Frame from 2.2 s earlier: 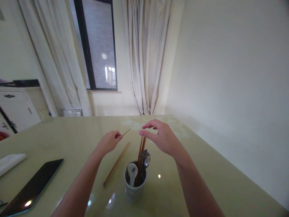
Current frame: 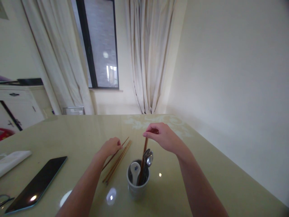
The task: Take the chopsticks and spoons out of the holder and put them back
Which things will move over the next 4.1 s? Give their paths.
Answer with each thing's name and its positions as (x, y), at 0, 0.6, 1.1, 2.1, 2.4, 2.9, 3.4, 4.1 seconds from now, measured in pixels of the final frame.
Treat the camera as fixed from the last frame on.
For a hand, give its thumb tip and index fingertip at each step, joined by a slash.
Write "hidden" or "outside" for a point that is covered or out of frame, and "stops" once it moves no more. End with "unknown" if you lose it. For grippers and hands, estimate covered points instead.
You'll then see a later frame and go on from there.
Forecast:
small metal spoon: hidden hidden hidden (147, 165) (147, 161) (144, 160) (147, 127) (117, 143)
dark wooden chopstick: (116, 154) (115, 161) hidden hidden hidden hidden hidden hidden
wooden chopstick: (144, 156) (142, 158) (146, 148) (117, 142) (117, 151) (115, 159) hidden hidden
wooden chopstick: (144, 157) (144, 158) (148, 149) (118, 142) (118, 152) (117, 160) hidden hidden
left hand: (120, 147)/(119, 148) (124, 145)/(123, 146) (154, 140)/(154, 148) (118, 143)/(117, 146) (118, 150)/(118, 148) (120, 149)/(120, 149) (145, 127)/(150, 132) (116, 144)/(116, 145)
right hand: (144, 134)/(146, 138) (143, 133)/(146, 136) (159, 116)/(160, 117) (148, 158)/(146, 144) (152, 159)/(148, 153) (149, 144)/(147, 147) (155, 119)/(153, 120) (150, 174)/(147, 156)

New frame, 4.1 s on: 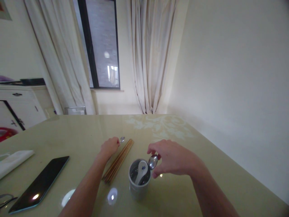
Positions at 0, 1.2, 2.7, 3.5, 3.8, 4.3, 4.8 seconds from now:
white ceramic spoon: (142, 170) (142, 170) (142, 171) (135, 126) (123, 139) (122, 141) (122, 142)
large metal spoon: (150, 168) (147, 131) (119, 149) (118, 151) (118, 151) (118, 151) hidden
left hand: (117, 144)/(118, 145) (148, 133)/(148, 138) (121, 143)/(120, 146) (133, 128)/(133, 129) (120, 138)/(121, 141) (120, 143)/(119, 144) (123, 135)/(130, 135)
right hand: (152, 175)/(149, 157) (154, 127)/(153, 130) (146, 161)/(145, 161) (155, 139)/(158, 129) (151, 151)/(151, 154) (148, 151)/(149, 156) (152, 148)/(152, 158)

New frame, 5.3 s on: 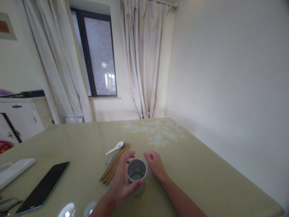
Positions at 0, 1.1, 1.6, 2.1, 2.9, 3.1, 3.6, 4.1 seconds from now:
gray utensil holder: (137, 176) (127, 158) (127, 158) (128, 159) (143, 167) (142, 170) (140, 178) (141, 182)
left hand: (138, 176)/(133, 153) (113, 152)/(113, 162) (111, 151)/(113, 160) (116, 151)/(116, 147) (119, 160)/(121, 161) (119, 161)/(121, 163) (120, 162)/(121, 164) (125, 163)/(126, 165)
right hand: (145, 152)/(151, 159) (146, 155)/(151, 160) (146, 155)/(152, 161) (145, 152)/(151, 159) (142, 182)/(139, 159) (144, 186)/(139, 162) (147, 194)/(137, 169) (152, 178)/(140, 164)

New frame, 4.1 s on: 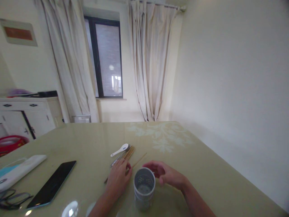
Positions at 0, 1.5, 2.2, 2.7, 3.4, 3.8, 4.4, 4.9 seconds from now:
wooden chopstick: (134, 166) (152, 164) (144, 166) stops
wooden chopstick: hidden hidden (123, 162) (152, 152) (151, 163) (148, 164) (145, 166) (145, 166)
left hand: (130, 167)/(130, 170) (139, 165)/(141, 170) (126, 167)/(126, 170) (135, 160)/(135, 164) (123, 163)/(123, 162) (123, 164)/(125, 165) (134, 163)/(133, 167) (134, 163)/(133, 166)
right hand: (159, 187)/(145, 170) (151, 157)/(147, 161) (149, 155)/(144, 164) (155, 149)/(153, 152) (150, 156)/(150, 161) (147, 159)/(147, 166) (145, 154)/(143, 164) (143, 166)/(147, 167)

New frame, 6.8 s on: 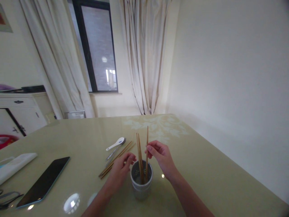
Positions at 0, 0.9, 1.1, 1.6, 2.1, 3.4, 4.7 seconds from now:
wooden chopstick: (147, 153) (142, 156) (142, 156) (142, 156) (142, 156) hidden hidden
dark wooden chopstick: hidden (132, 154) (139, 153) (159, 147) (147, 154) (143, 156) hidden
wooden chopstick: hidden hidden hidden (117, 155) (119, 155) (158, 149) (145, 156)
wooden chopstick: hidden hidden hidden (121, 156) (121, 156) (119, 155) (152, 140)
left hand: (133, 155)/(135, 161) (130, 154)/(130, 158) (135, 155)/(136, 159) (120, 156)/(120, 157) (121, 157)/(121, 160) (117, 156)/(119, 156) (122, 151)/(125, 151)
right hand: (147, 146)/(147, 148) (141, 148)/(141, 156) (141, 148)/(140, 152) (162, 137)/(160, 131) (145, 147)/(141, 149) (164, 136)/(159, 135) (157, 135)/(156, 138)

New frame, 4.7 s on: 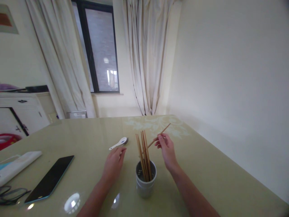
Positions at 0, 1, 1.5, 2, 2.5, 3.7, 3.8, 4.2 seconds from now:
small metal spoon: (126, 148) (126, 148) (126, 148) (126, 148) (126, 148) (143, 148) (148, 143) (149, 144)
large metal spoon: hidden hidden (138, 150) (176, 137) (153, 154) (150, 159) stops
wooden chopstick: (154, 140) (136, 156) (136, 156) (136, 156) hidden hidden hidden hidden
left hand: (125, 151)/(127, 151) (117, 154)/(118, 158) (130, 153)/(131, 156) (132, 151)/(135, 158) (138, 158)/(140, 156) (134, 155)/(134, 160) (135, 156)/(136, 159) (135, 157)/(138, 159)
right hand: (159, 135)/(158, 138) (155, 141)/(154, 148) (144, 146)/(143, 153) (183, 127)/(179, 127) (151, 142)/(152, 141) (144, 149)/(145, 153) (145, 146)/(145, 149) (146, 148)/(149, 139)

